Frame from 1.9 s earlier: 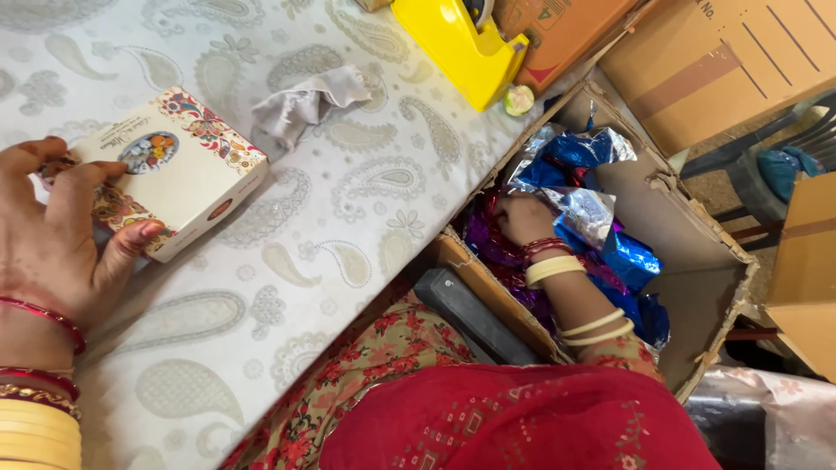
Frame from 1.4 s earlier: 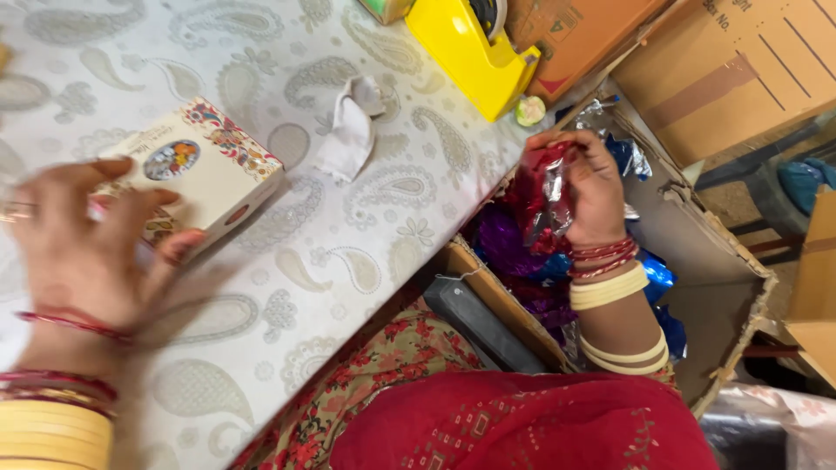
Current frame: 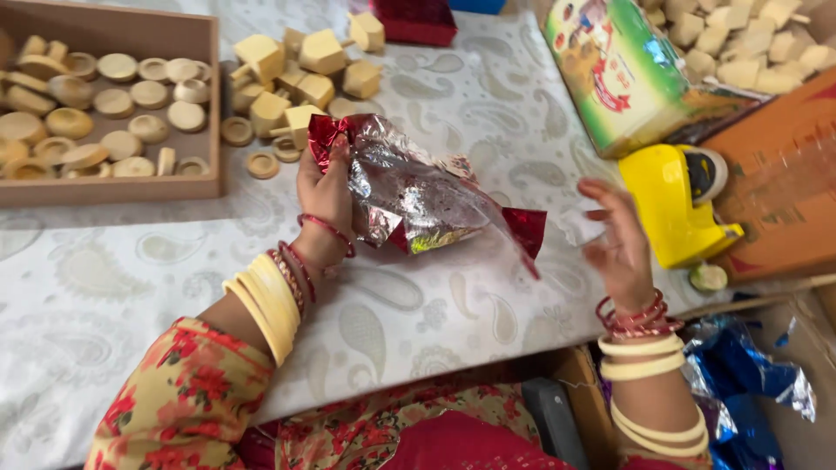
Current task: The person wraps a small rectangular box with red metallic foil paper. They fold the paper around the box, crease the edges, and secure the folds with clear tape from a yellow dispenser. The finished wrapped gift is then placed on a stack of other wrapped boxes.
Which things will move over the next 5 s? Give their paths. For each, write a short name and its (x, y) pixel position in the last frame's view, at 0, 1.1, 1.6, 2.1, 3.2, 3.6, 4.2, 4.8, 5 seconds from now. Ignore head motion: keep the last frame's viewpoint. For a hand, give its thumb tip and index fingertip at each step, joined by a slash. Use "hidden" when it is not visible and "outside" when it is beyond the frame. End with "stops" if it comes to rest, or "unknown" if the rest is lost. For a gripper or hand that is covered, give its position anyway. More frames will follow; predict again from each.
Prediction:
small white patterned box: hidden hidden (469, 193) (469, 193) (562, 126) (511, 115) (458, 151) (434, 160) (433, 156)
red and silver foil sheet: (421, 193) (453, 171) (458, 142) (411, 130) (424, 150) (492, 207) (406, 192) (407, 174) (414, 174)
left hand: (338, 139)/(339, 134) (413, 205)/(442, 198) (432, 193)/(419, 150) (438, 196)/(403, 147) (482, 267)/(465, 207) (469, 288)/(474, 211) (450, 269)/(419, 208) (442, 266)/(430, 230) (442, 280)/(447, 257)
right hand: (575, 244)/(589, 189) (503, 118)/(498, 121) (519, 131)/(509, 127) (491, 127)/(470, 148) (592, 111)/(587, 82) (546, 106)/(552, 76) (472, 174)/(485, 141) (464, 214)/(445, 191) (445, 194)/(444, 163)

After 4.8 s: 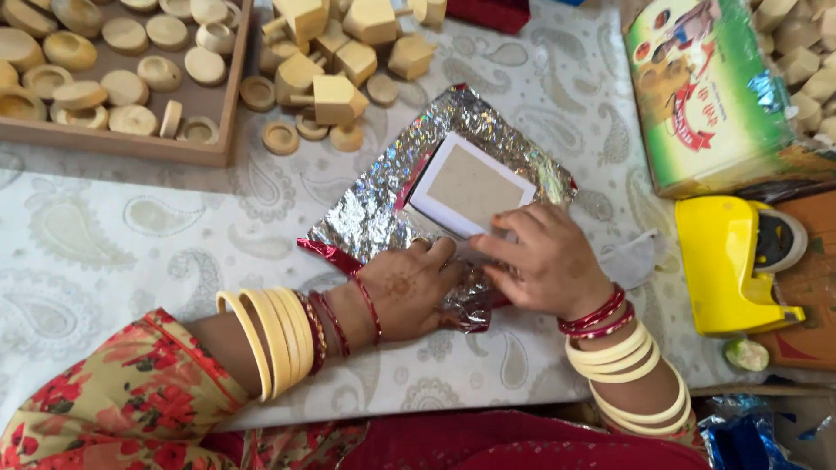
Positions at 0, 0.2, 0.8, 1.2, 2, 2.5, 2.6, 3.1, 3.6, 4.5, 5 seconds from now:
small white patterned box: (470, 191) (471, 189) (494, 202) (494, 202) (494, 202) (494, 202) (494, 202) (494, 202) (504, 210) (498, 243) (490, 248)
red and silver foil sheet: (438, 209) (445, 210) (468, 200) (522, 210) (527, 219) (510, 199) (495, 197) (528, 200) (521, 206) (502, 242) (483, 242)
left hand: (454, 325)/(450, 277) (451, 339)/(462, 314) (454, 286)/(467, 253) (493, 304)/(486, 285) (466, 204)/(465, 186) (431, 159)/(429, 154) (431, 158)/(428, 152) (440, 190)/(464, 179) (482, 250)/(493, 209) (483, 234)/(473, 210) (477, 239)/(476, 219)
right hand: (493, 273)/(478, 245) (477, 253)/(484, 217) (520, 285)/(535, 269) (586, 297)/(589, 280) (581, 212)/(587, 205) (589, 186)/(592, 173) (560, 227)/(545, 207) (490, 269)/(508, 189) (513, 226)/(520, 178) (522, 253)/(539, 202) (505, 289)/(498, 266)

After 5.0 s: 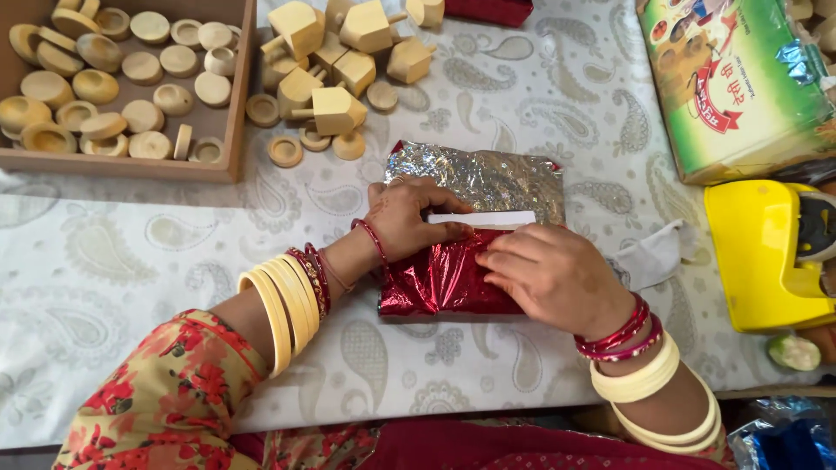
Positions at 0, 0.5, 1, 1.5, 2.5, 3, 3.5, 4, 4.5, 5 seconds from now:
red and silver foil sheet: (470, 238) (467, 242) (474, 245) (463, 253) (464, 248) (462, 253) (461, 252) (472, 245) (473, 232) (470, 243)
left hand: (466, 235)/(465, 214) (440, 206)/(446, 195) (455, 171)/(437, 154) (474, 209)/(456, 187) (465, 202)/(475, 175) (453, 235)/(508, 160) (447, 233)/(500, 169) (436, 255)/(438, 248) (467, 267)/(467, 235) (474, 214)/(470, 214)
right hand: (491, 285)/(482, 261) (490, 309)/(470, 249) (491, 313)/(468, 250) (486, 297)/(462, 239) (471, 300)/(482, 225) (500, 275)/(504, 208) (479, 288)/(478, 223) (496, 291)/(482, 243) (503, 279)/(504, 246) (496, 310)/(494, 235)

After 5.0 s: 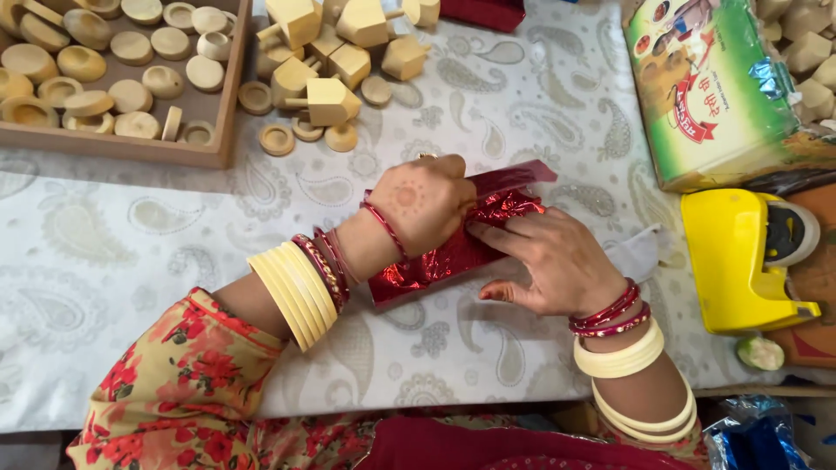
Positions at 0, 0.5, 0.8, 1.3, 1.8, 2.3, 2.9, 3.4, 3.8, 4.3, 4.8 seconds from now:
left hand: (462, 208)/(458, 209) (463, 191)/(459, 189) (459, 206)/(459, 204) (453, 238)/(470, 155) (455, 226)/(472, 158) (450, 240)/(448, 231) (450, 265)/(441, 240) (448, 273)/(443, 247) (444, 275)/(450, 241) (449, 272)/(451, 236) (453, 245)/(472, 196)
right hand: (480, 298)/(480, 228) (456, 272)/(463, 211) (446, 262)/(470, 213) (457, 256)/(470, 206) (540, 230)/(499, 200) (479, 260)/(481, 209) (492, 236)/(493, 214) (522, 218)/(524, 206) (522, 203)/(510, 187) (527, 196)/(530, 171) (549, 176)/(554, 168)

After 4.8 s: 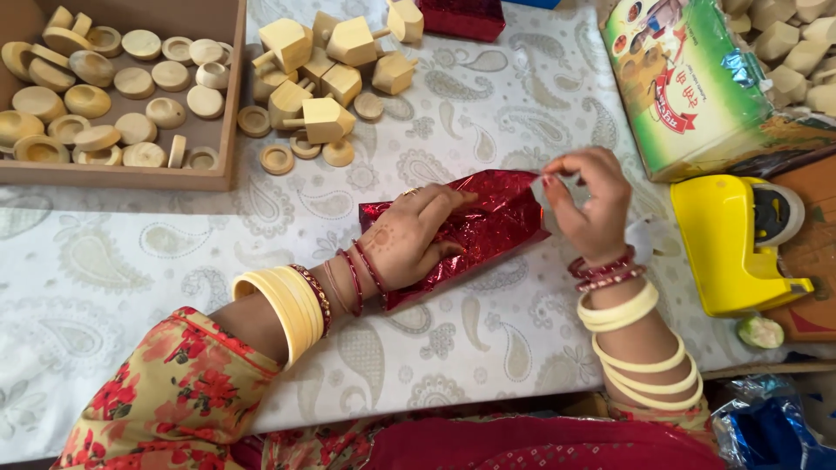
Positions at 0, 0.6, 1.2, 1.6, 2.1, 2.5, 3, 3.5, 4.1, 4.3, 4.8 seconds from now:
left hand: (459, 249)/(474, 201) (445, 207)/(457, 203) (452, 183)/(459, 181) (453, 248)/(460, 198) (449, 234)/(451, 164) (458, 222)/(459, 212) (458, 237)/(457, 228) (462, 257)/(452, 233) (437, 289)/(430, 259) (457, 279)/(439, 260) (450, 316)/(459, 241)
right hand: (547, 176)/(551, 168) (509, 252)/(473, 223) (499, 248)/(465, 205) (497, 245)/(473, 220) (498, 248)/(478, 221) (502, 245)/(475, 219) (507, 239)/(484, 218) (495, 254)/(484, 220) (491, 280)/(479, 236) (488, 278)/(479, 237) (479, 279)/(472, 240)

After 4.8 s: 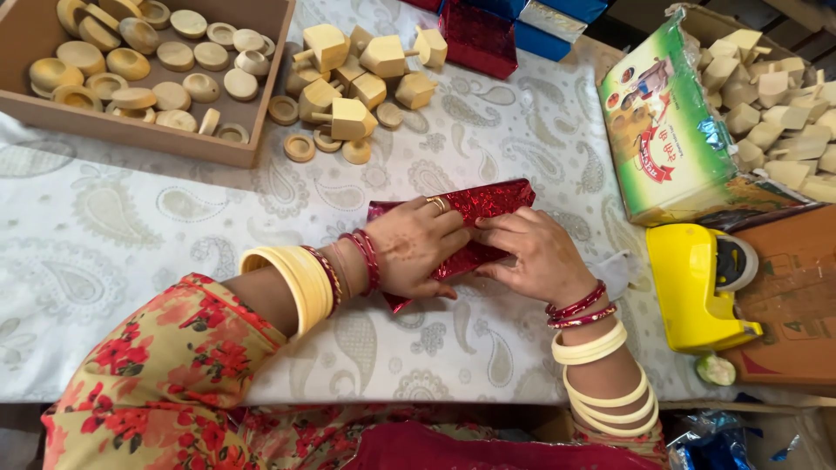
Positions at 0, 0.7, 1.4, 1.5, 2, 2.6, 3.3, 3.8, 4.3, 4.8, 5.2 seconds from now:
small white patterned box: hidden hidden hidden hidden (484, 226) (477, 242) (480, 236) (497, 242) (505, 242) (512, 248) (507, 241)
red and silver foil sheet: (455, 238) (444, 220) (454, 251) (457, 253) (467, 237) (465, 247) (471, 241) (494, 241) (498, 236) (492, 243) (491, 236)
left hand: (453, 302)/(467, 235) (452, 279)/(450, 249) (464, 260)/(467, 222) (458, 250)/(463, 205) (434, 166)/(424, 161) (447, 207)/(435, 179) (439, 174)/(433, 167) (497, 253)/(504, 217) (490, 233)/(491, 205) (442, 179)/(459, 162) (463, 180)/(450, 166)
right hand: (480, 274)/(477, 237) (778, 283)/(775, 279) (480, 281)/(486, 252) (481, 283)/(485, 245) (495, 286)/(487, 239) (502, 257)/(495, 195) (494, 258)/(502, 200) (497, 264)/(504, 207) (522, 293)/(519, 264) (516, 306)/(509, 264) (514, 297)/(507, 259)

